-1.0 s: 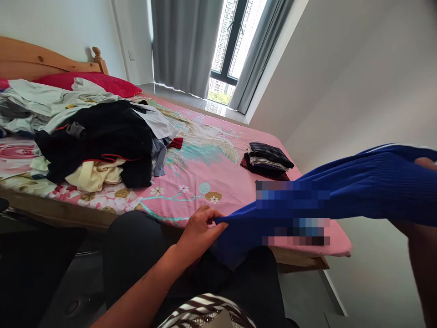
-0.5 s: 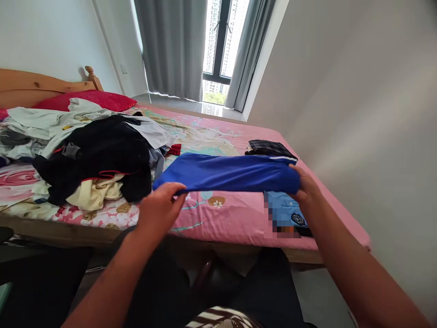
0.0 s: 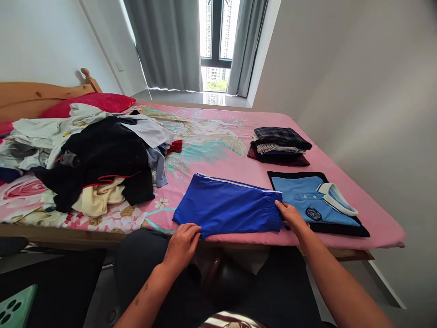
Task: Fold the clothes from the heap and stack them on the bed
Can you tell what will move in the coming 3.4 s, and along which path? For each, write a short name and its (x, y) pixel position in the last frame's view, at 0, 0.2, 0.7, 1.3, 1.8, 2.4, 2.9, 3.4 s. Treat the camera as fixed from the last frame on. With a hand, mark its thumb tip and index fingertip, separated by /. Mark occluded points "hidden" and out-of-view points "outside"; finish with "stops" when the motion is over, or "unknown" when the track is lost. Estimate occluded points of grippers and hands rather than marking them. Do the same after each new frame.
blue shorts with white stripes: (229, 207) (233, 207) (228, 207) (228, 207) (229, 207) (232, 204) (223, 201) (205, 206)
left hand: (200, 233)/(204, 228) (197, 206)/(202, 203) (199, 171)/(197, 173) (200, 171)/(198, 167) (219, 188)/(221, 180) (243, 202)/(243, 189) (233, 208)/(234, 197) (191, 238)/(197, 230)

